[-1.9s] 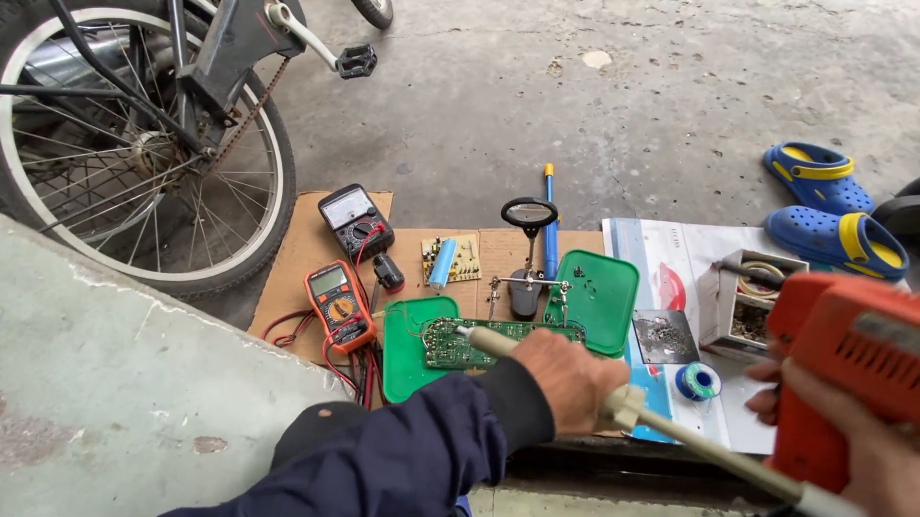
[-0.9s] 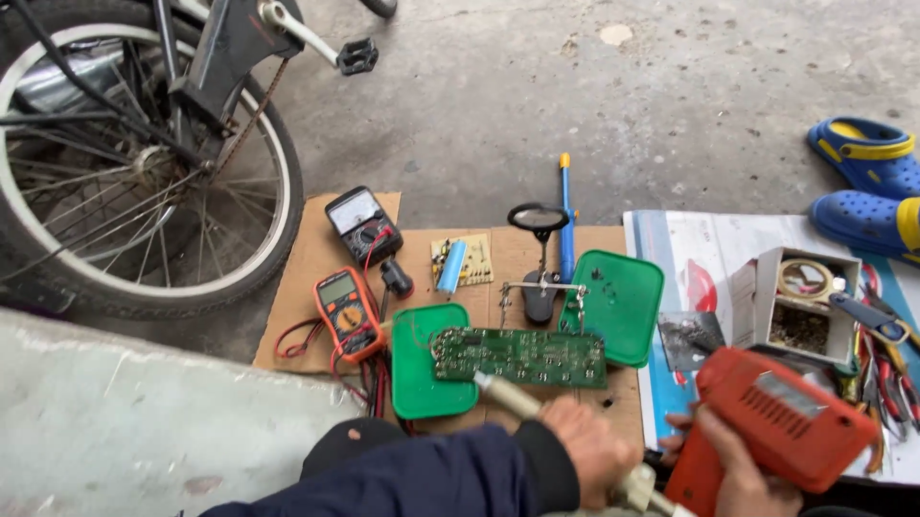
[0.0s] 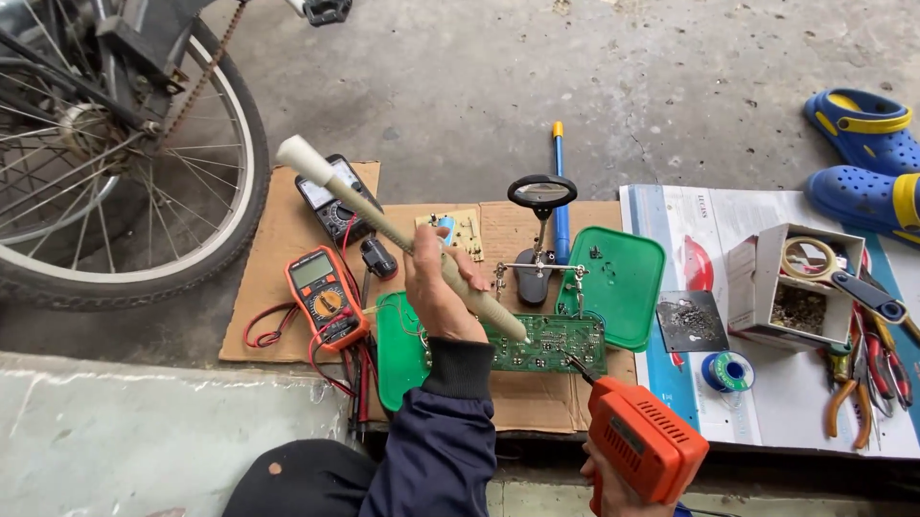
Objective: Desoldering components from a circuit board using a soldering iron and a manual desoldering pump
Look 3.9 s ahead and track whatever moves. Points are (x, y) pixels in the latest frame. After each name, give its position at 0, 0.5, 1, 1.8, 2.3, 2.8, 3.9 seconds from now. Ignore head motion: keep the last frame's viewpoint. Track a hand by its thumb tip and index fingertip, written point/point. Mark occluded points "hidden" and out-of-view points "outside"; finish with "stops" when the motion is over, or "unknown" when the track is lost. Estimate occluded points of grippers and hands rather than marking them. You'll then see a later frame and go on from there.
beige desoldering pump: (438, 263) (447, 271) (443, 282) (444, 279) (462, 276) (479, 270) (578, 242)
left hand: (426, 233)/(447, 234) (434, 244)/(459, 242) (430, 250)/(455, 253) (442, 250)/(460, 260) (478, 244)/(480, 255) (502, 238)/(498, 250) (627, 235)/(597, 246)
right hand: (589, 442)/(647, 404) (588, 441)/(633, 401) (588, 440)/(631, 403) (583, 437)/(628, 400) stops

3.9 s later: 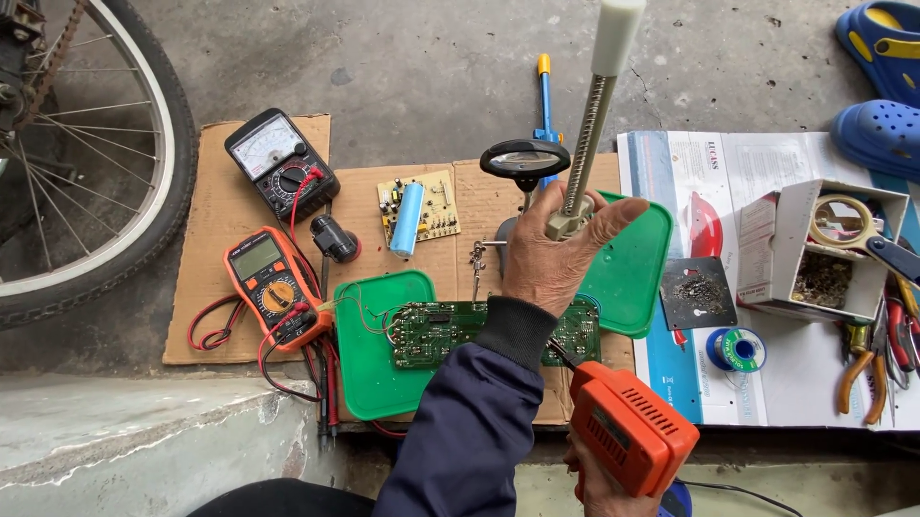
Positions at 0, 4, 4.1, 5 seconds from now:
beige desoldering pump: (568, 220) (437, 228) (422, 214) (406, 217)
orange soldering gun: (631, 427) hidden hidden (641, 372)
left hand: (631, 214)/(591, 221) (502, 208)/(469, 233) (485, 189)/(460, 197) (447, 184)/(441, 196)

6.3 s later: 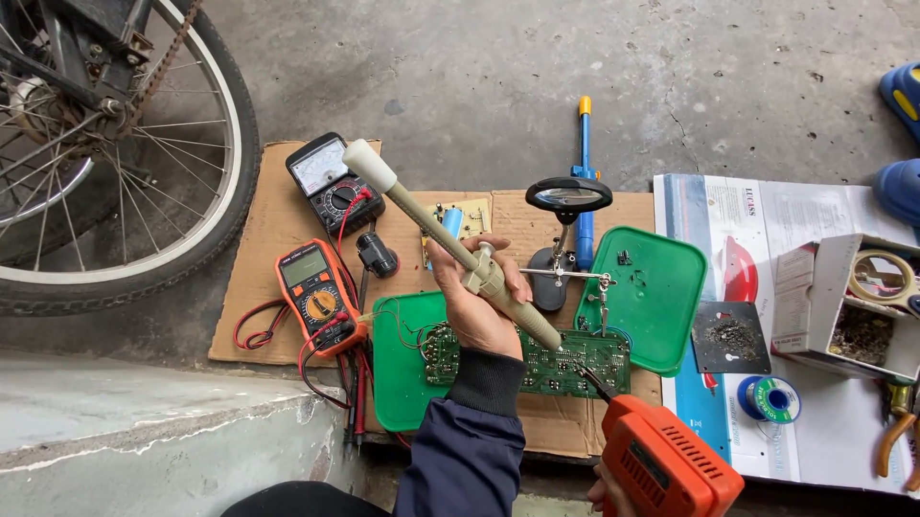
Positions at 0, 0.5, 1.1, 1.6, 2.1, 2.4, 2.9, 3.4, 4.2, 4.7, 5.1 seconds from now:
beige desoldering pump: (483, 273) (493, 278) (492, 280) (497, 280) (507, 276) (521, 272) (534, 269) (571, 259) (553, 258) (621, 171) (621, 398)
orange soldering gun: (667, 458) (659, 456) (659, 457) (657, 458) (657, 459) (657, 460) (658, 459) (658, 460) (653, 453) outside outside
left hand: (432, 246)/(503, 248) (442, 252)/(512, 253) (441, 253)/(512, 248) (449, 252)/(518, 256) (459, 243)/(531, 254) (473, 233)/(548, 252) (492, 226)/(560, 250) (535, 208)/(609, 249) (512, 214)/(585, 251) (617, 222)/(659, 127) (621, 444)/(667, 372)
right hand: (603, 458)/(650, 417) (595, 458)/(648, 408) (593, 459)/(642, 410) (594, 458)/(640, 414) (593, 459)/(641, 414) (594, 460)/(643, 416) (592, 463)/(645, 418) (595, 460)/(647, 417) (594, 455)/(662, 422) (802, 496)/(805, 474) outside

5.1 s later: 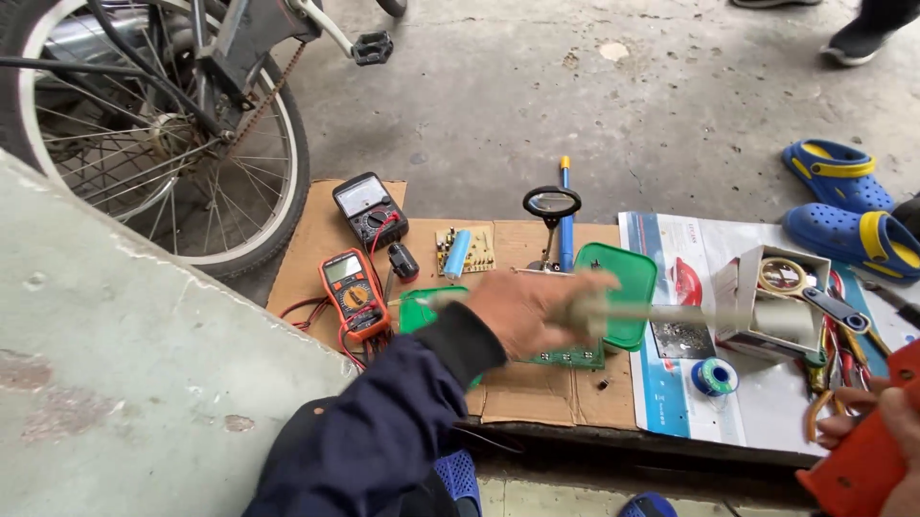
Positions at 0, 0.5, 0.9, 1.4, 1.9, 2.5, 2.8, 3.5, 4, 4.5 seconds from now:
beige desoldering pump: (589, 310) (618, 474) (595, 459) (596, 465) (573, 450) (642, 467) (562, 298) (421, 372) (441, 367) (449, 367)
orange soldering gun: (884, 438) (856, 425) (847, 436) (786, 440) (746, 427) (793, 400) outside (894, 392) (852, 362) (854, 364)
left hand: (591, 344)/(617, 288) (592, 475)/(578, 457) (585, 475)/(559, 450) (596, 461)/(581, 461) (634, 468)/(616, 473) (616, 458)/(602, 457) (601, 311)/(564, 298) (430, 341)/(440, 332) (449, 343)/(448, 335) (458, 342)/(459, 340)
right hand: (887, 386)/(869, 385) (802, 418)/(783, 417) (788, 442)/(766, 438) (726, 436)/(708, 432) (682, 431)/(668, 428) (718, 388)/(720, 378) outside/(917, 327) (830, 382)/(825, 383) (803, 364)/(801, 364) (804, 365)/(800, 369)

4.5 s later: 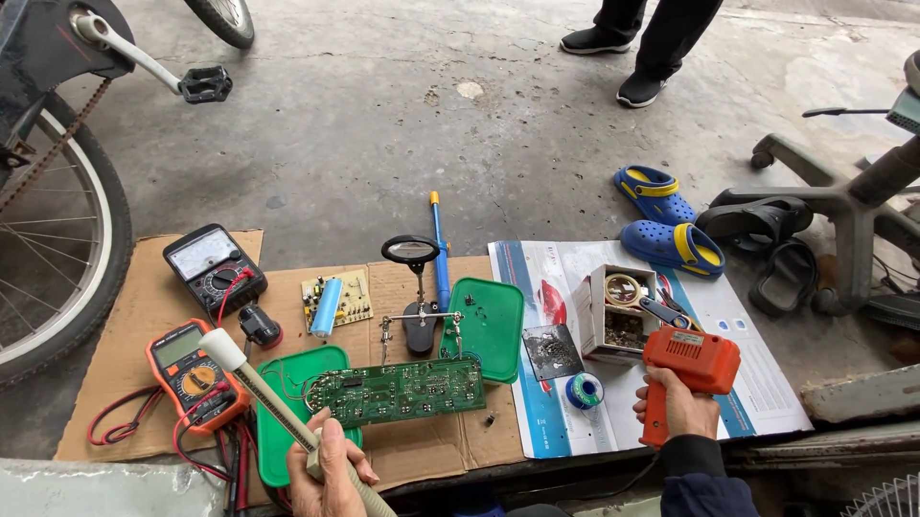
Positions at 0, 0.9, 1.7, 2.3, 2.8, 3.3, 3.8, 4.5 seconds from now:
beige desoldering pump: (319, 454) (328, 448) (334, 445) (315, 442) (296, 361) (335, 348) (356, 337) (357, 337)
orange soldering gun: (687, 363) (684, 364) (685, 365) (708, 384) (572, 448) (559, 458) (545, 457) (540, 456)
left hand: (326, 424)/(331, 416) (337, 418)/(343, 414) (357, 415)/(341, 409) (334, 414)/(322, 411) (239, 357)/(302, 336) (285, 341)/(342, 326) (313, 319)/(368, 314) (307, 323)/(370, 314)
right hand: (653, 371)/(651, 373) (647, 373)/(646, 373) (648, 373)/(647, 373) (662, 382)/(659, 390) (528, 464)/(551, 424) (518, 475)/(528, 432) (506, 475)/(517, 427) (500, 473)/(521, 422)

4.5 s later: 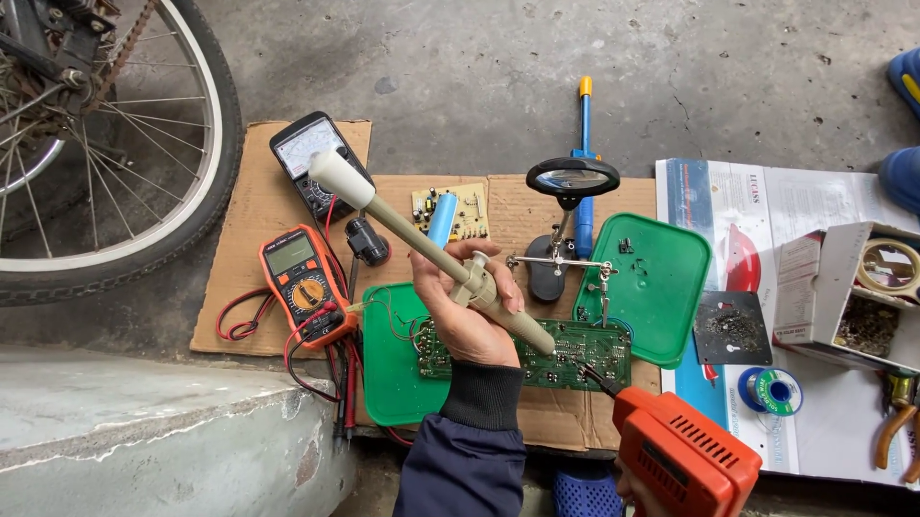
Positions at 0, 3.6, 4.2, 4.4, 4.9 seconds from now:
beige desoldering pump: (476, 283) (517, 267) (579, 246) (598, 244) (576, 231)
left hand: (416, 256)/(494, 254) (466, 224)/(544, 237) (550, 193)/(620, 240) (571, 181)/(635, 246) (544, 170)/(612, 222)
right hand: (626, 459)/(662, 404) (619, 456)/(659, 414) (618, 457)/(654, 425) (617, 454)/(649, 425) (624, 454)/(649, 418)

